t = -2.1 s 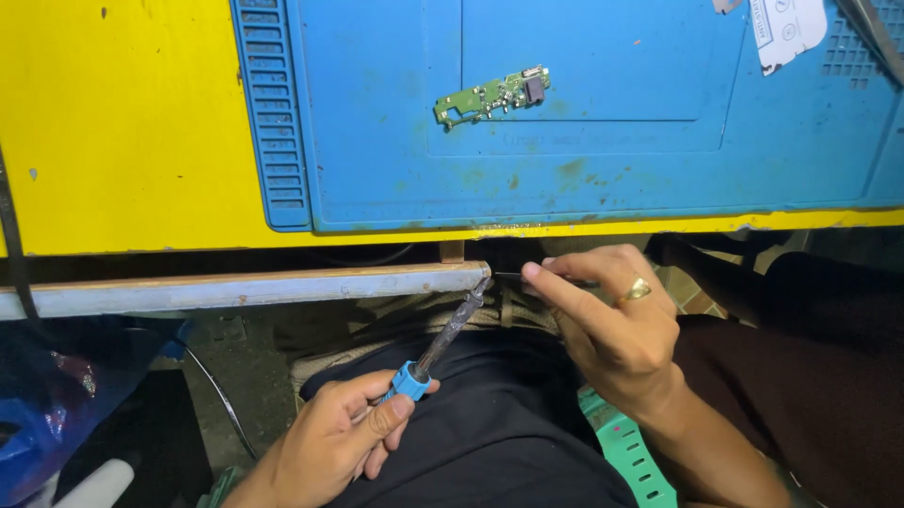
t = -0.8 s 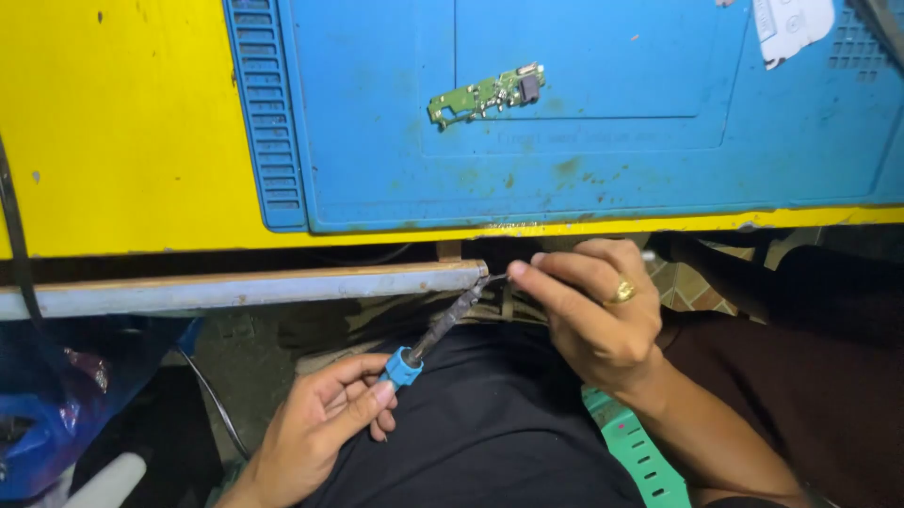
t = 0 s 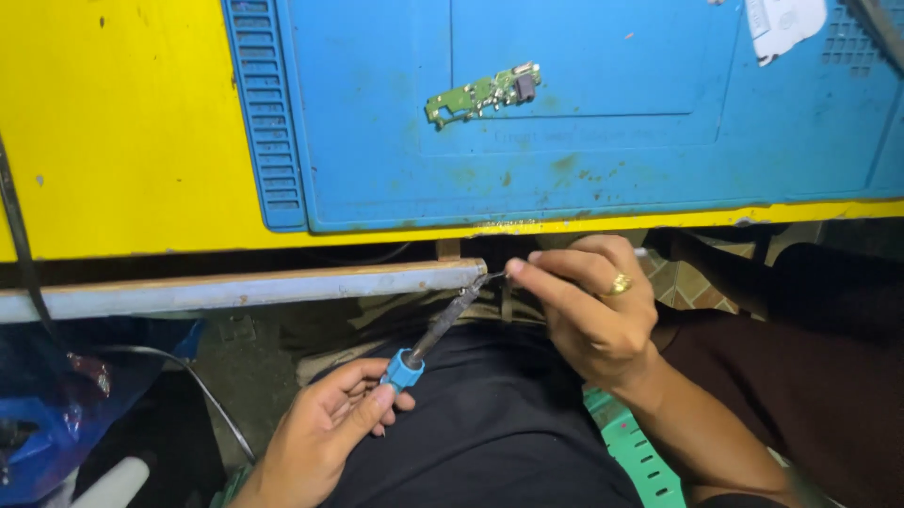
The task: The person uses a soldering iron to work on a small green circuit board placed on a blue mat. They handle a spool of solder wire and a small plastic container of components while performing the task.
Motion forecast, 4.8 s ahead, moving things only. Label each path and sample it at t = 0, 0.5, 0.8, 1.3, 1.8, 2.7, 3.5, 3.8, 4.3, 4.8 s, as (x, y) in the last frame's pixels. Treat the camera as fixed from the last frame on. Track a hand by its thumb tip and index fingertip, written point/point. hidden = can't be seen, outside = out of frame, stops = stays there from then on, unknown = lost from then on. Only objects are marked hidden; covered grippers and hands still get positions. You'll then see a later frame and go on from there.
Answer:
blue-handled soldering iron: (404, 368) (406, 366) (404, 368) (409, 359) (408, 366) (417, 264) (71, 227) outside (256, 240) (719, 172)
silver craft knife: (568, 264) (575, 276) (574, 260) (573, 271) (578, 259) (673, 40) (646, 156) (642, 117) outside outside
left hand: (387, 389)/(406, 376) (398, 403)/(392, 373) (403, 398)/(389, 369) (393, 394)/(397, 363) (402, 397)/(393, 362) (412, 336)/(445, 276) (76, 350)/(211, 330) outside (349, 332)/(387, 297) (647, 144)/(644, 88)
right hand: (541, 277)/(517, 267) (548, 273)/(525, 266) (539, 273)/(522, 266) (542, 271)/(525, 264) (543, 270)/(528, 263) (672, 82)/(673, 31) (594, 171)/(609, 100) (623, 135)/(625, 120) (543, 215)/(627, 100) (660, 251)/(708, 180)

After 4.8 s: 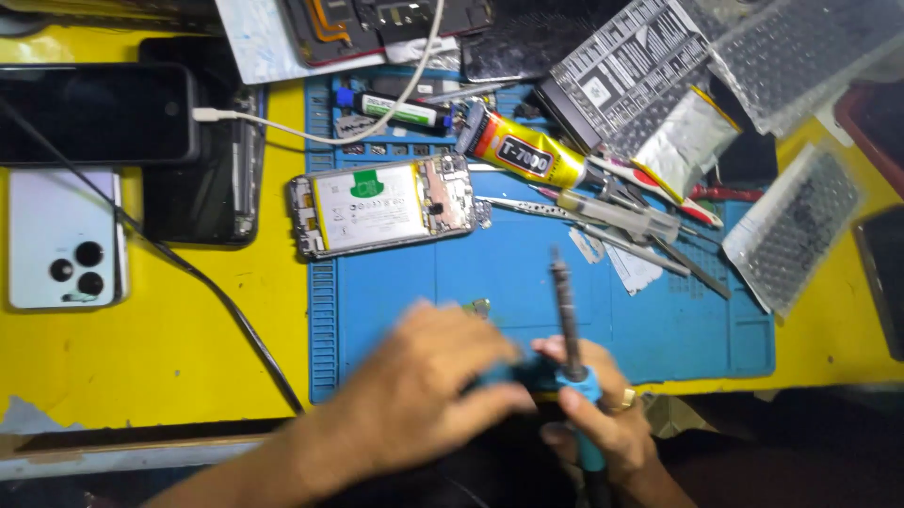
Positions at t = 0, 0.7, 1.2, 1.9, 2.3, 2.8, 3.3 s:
blue-handled soldering iron: (576, 384) (615, 357) (614, 354) (641, 344) (638, 335) (641, 342) (649, 344)
opened phone with exposed battery: (381, 206) (374, 221) (366, 228) (394, 225) (394, 219) (361, 219) (361, 219)
left hand: (521, 383)/(518, 356) (371, 277)/(361, 173) (355, 283)/(335, 187) (381, 269)/(367, 187) (382, 271)/(377, 183) (480, 233)/(472, 251) (505, 199)/(497, 205)
right hand: (556, 427)/(563, 393) (603, 390)/(601, 358) (602, 389)/(602, 356) (593, 371)/(594, 360) (576, 349)/(596, 358) (578, 354)/(601, 362) (588, 356)/(609, 364)

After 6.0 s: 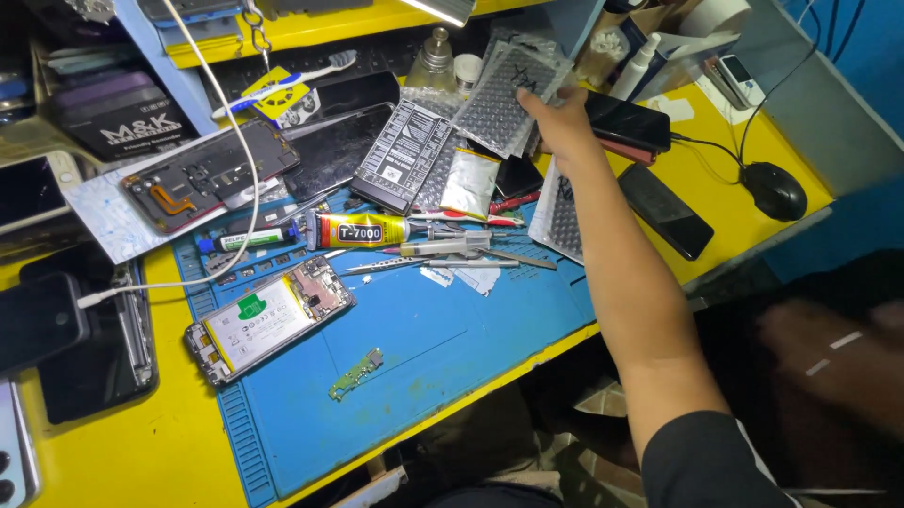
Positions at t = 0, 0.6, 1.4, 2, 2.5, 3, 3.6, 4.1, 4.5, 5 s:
stack of bubble-wrap packets: (511, 96) (534, 131) (531, 324) (340, 55) hidden hidden hidden hidden hidden hidden
clear plastic compartment box: hidden hidden (570, 45) (570, 45) (541, 50) (582, 115) (505, 363) (522, 318) (506, 320) (507, 319)
right hand: (525, 90)/(557, 90) (551, 136)/(541, 126) (516, 363)/(536, 292) (515, 78)/(507, 54) (512, 100)/(565, 53) (572, 186)/(613, 126) (547, 372)/(533, 359) (526, 375)/(530, 384) (524, 379)/(523, 395) (533, 377)/(534, 395)

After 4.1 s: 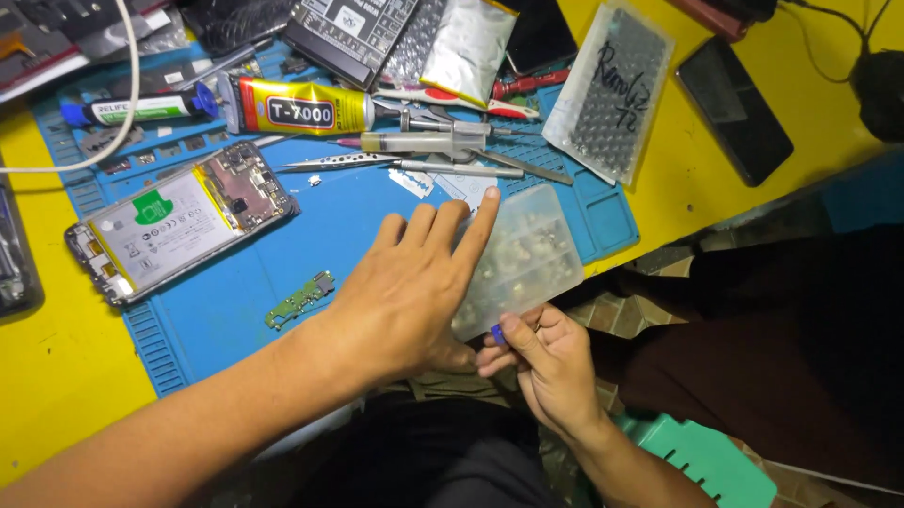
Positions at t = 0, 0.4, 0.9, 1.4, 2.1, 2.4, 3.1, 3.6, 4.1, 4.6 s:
clear plastic compartment box: (506, 262) (483, 263) (483, 265) (464, 272) (449, 270) (466, 253) (525, 268) outside outside outside
tiny metal connector: hidden hidden hidden hidden hidden (523, 335) (642, 206) (640, 199) (634, 200) (607, 214)
left hand: (476, 367)/(494, 196) (453, 353)/(498, 212) (445, 359)/(487, 220) (444, 229)/(432, 226) (447, 230)/(429, 235) (480, 297)/(506, 210) (482, 355)/(509, 257) outside outside (588, 150)/(585, 127)
right hand: (506, 322)/(509, 331) (501, 328)/(498, 345) (512, 330)/(511, 350) (475, 290)/(488, 276) (488, 285)/(472, 268) (532, 345)/(537, 349) (645, 217)/(648, 214) (649, 207)/(650, 202) (644, 206)/(650, 198) (611, 219)/(611, 213)

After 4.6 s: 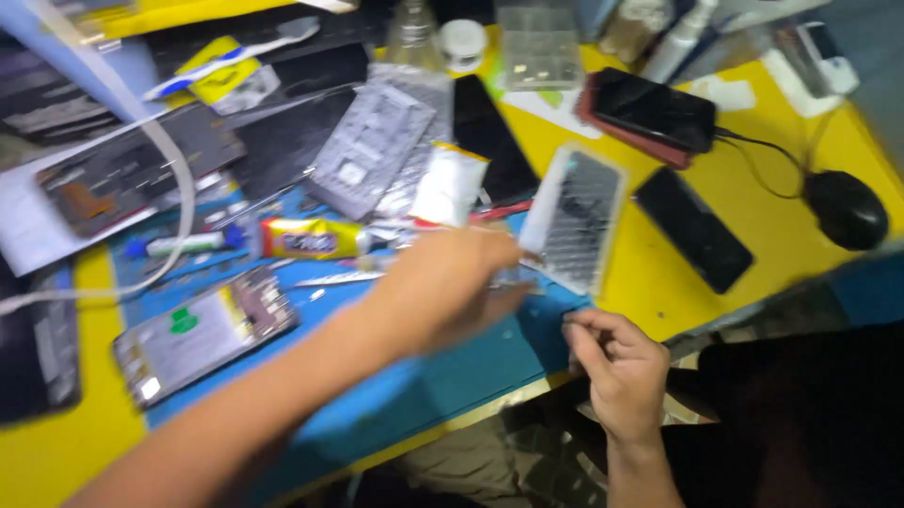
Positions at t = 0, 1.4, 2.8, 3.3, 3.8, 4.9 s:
blue-handled soldering iron: hidden outside outside (277, 483) (393, 430) (307, 374)
tiny metal connector: (566, 319) (268, 456) (268, 456) (268, 456) (269, 449) (288, 452)
left hand: (530, 273)/(530, 253) outside outside outside (217, 484)/(207, 496) (234, 454)/(211, 463)
right hand: (566, 326)/(565, 320) (313, 464)/(304, 445) (287, 504)/(265, 488) (306, 507)/(291, 501) (426, 459)/(421, 425) (308, 414)/(298, 418)

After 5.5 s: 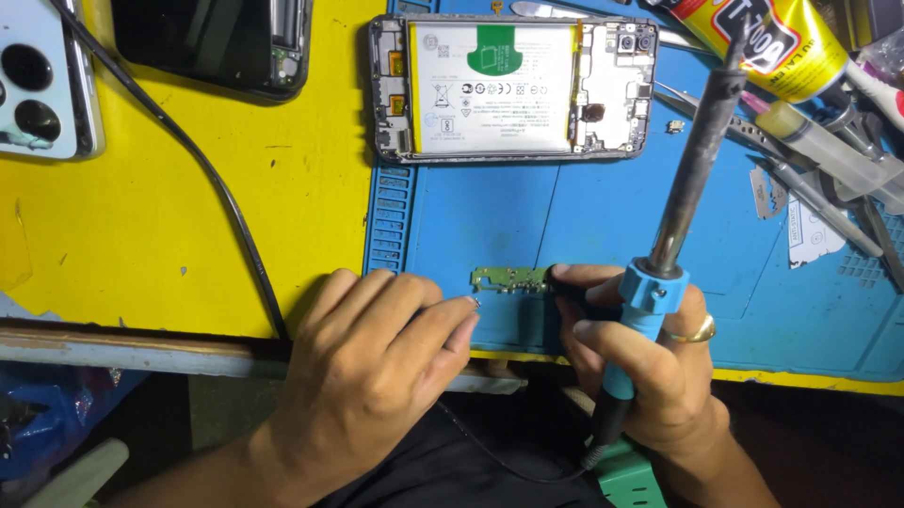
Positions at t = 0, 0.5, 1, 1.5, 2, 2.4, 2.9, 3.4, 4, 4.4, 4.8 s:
blue-handled soldering iron: (654, 286) (633, 301) (619, 385) (639, 422) (611, 428) stops
small green circuit board: (514, 279) (499, 290) (476, 306) (481, 301) stops
left hand: (466, 297)/(461, 318) (468, 313)/(446, 337) (466, 325)/(438, 350) (480, 313)/(464, 318) (473, 318)/(465, 308) (467, 312)/(462, 308) (467, 308)/(463, 308) stops
right hand: (568, 316)/(588, 330) (556, 342)/(565, 340) (647, 368)/(572, 355) (633, 441)/(626, 421) (594, 421)/(588, 417) (594, 425)/(588, 419) (599, 432)/(592, 419) (598, 427)/(591, 413) stops

